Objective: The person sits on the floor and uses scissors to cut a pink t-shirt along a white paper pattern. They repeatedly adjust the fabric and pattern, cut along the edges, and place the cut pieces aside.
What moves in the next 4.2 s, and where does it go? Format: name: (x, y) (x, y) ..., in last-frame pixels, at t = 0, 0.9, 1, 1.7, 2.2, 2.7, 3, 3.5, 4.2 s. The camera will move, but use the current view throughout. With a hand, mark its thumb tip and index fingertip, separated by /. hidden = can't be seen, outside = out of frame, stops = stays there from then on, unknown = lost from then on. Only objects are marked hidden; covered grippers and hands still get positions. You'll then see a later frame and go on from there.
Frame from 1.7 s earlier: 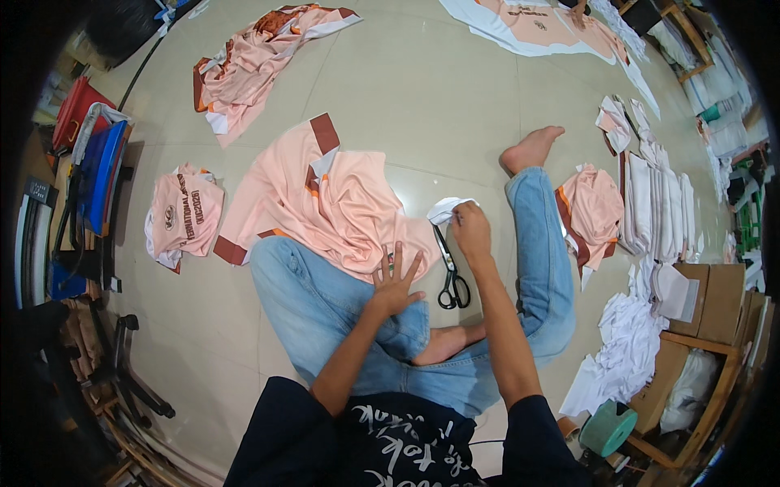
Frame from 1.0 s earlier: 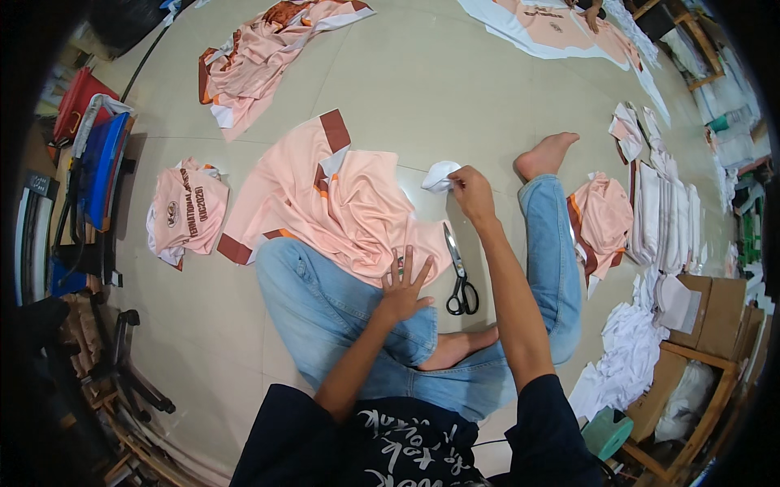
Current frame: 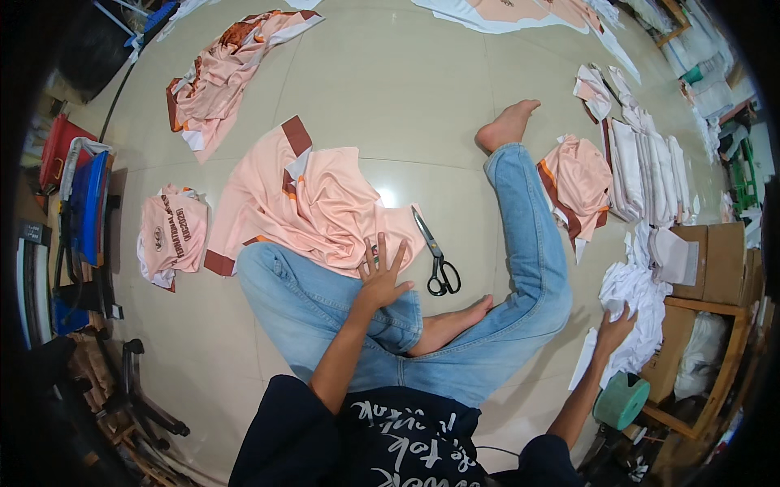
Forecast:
pink shirt panel with round logos: (311, 207) (354, 252) (355, 228) (387, 149) (403, 133) (404, 138) (402, 139) (387, 132) (392, 272)
left hand: (413, 288)/(406, 243) (369, 329)/(387, 310) (324, 239)/(336, 225) (284, 253)/(282, 244) (364, 245)/(359, 239) (359, 248)/(359, 241) (348, 251)/(357, 241) (364, 236)/(360, 224) (360, 377)/(367, 370)
right hand: (607, 306)/(619, 299) (424, 273)/(423, 258) (433, 237)/(434, 228) (431, 282)/(435, 247) (423, 285)/(428, 247) (423, 284)/(428, 248) (421, 284)/(427, 248) (369, 308)/(367, 296) (443, 266)/(438, 256)

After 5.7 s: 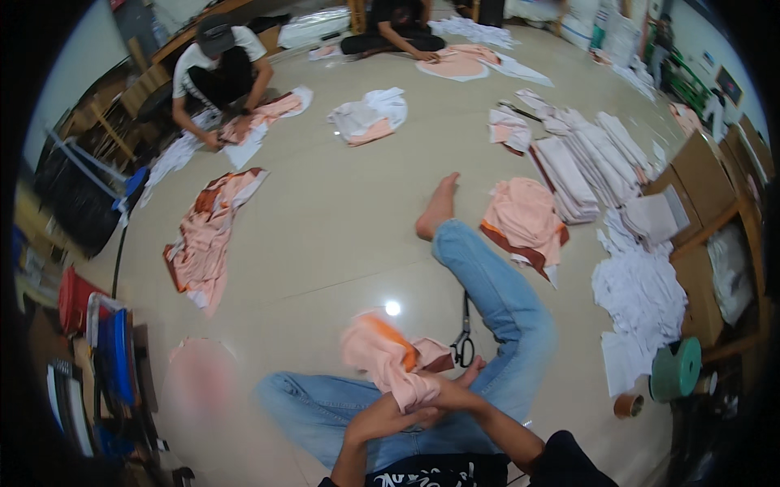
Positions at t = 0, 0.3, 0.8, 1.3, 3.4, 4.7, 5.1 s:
pink shirt panel with round logos: (392, 359) (524, 254) (525, 219) stops
left hand: (419, 395)/(422, 382) (371, 375)/(370, 359) outside outside outside (350, 446)/(352, 431) (371, 461)/(375, 448)
right hand: (421, 395)/(414, 362) (561, 277)/(566, 262) (505, 444)/(477, 428) (401, 323)/(384, 308) outside (341, 459)/(336, 456) (342, 442)/(341, 441)

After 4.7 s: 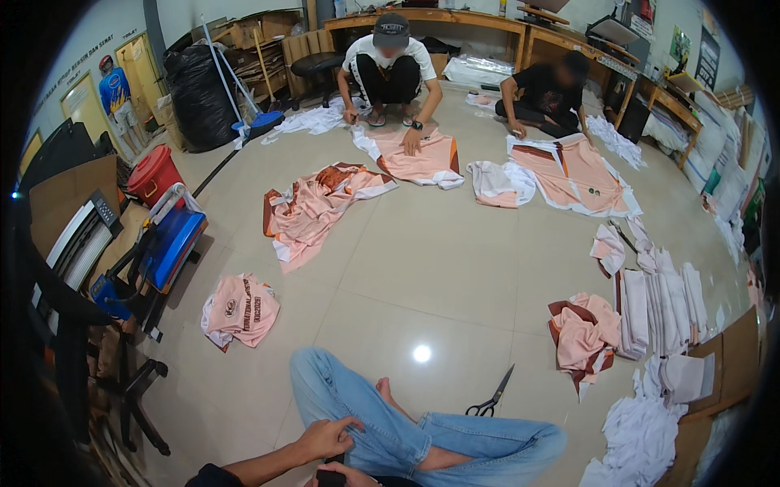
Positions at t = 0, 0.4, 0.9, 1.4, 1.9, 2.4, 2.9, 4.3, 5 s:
black-handled scissors: (496, 397) (496, 397) (496, 397) (491, 367) (526, 231) (522, 223) (488, 373) (522, 390) (522, 390)
pink printed panel with white borders: (501, 184) (501, 184) (501, 184) (501, 184) (501, 184) (502, 187) (499, 268) (466, 349) (440, 301)
left hand: (351, 441)/(360, 431) (357, 462)/(367, 454) (404, 363)/(398, 348) (424, 353)/(412, 334) (419, 361)/(409, 341) (419, 363)/(408, 343) (421, 352)/(410, 333) (440, 390)/(438, 389) (296, 271)/(292, 255)
right hand: (345, 447)/(338, 443) (353, 435)/(348, 433) (433, 422)/(451, 419) (473, 397)/(502, 374) (513, 248)/(530, 238) (521, 250)/(526, 231) (483, 401)/(498, 375) (446, 403)/(457, 380) (590, 316)/(599, 290)

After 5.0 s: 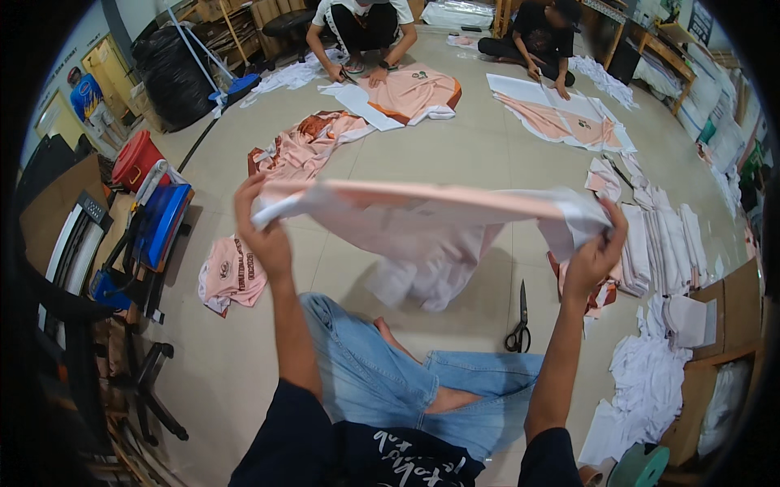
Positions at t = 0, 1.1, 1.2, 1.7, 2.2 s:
pink printed panel with white borders: (429, 225) (432, 277) (439, 279) (437, 333) (414, 304)
left hand: (274, 207)/(268, 190) (384, 353)/(384, 344) (412, 357)/(410, 350) (381, 327)/(393, 323) (330, 345)/(331, 329)
right hand: (592, 236)/(599, 207) (436, 362)/(443, 340) (399, 383)/(409, 355) (450, 389)/(441, 376) (410, 362)/(416, 341)

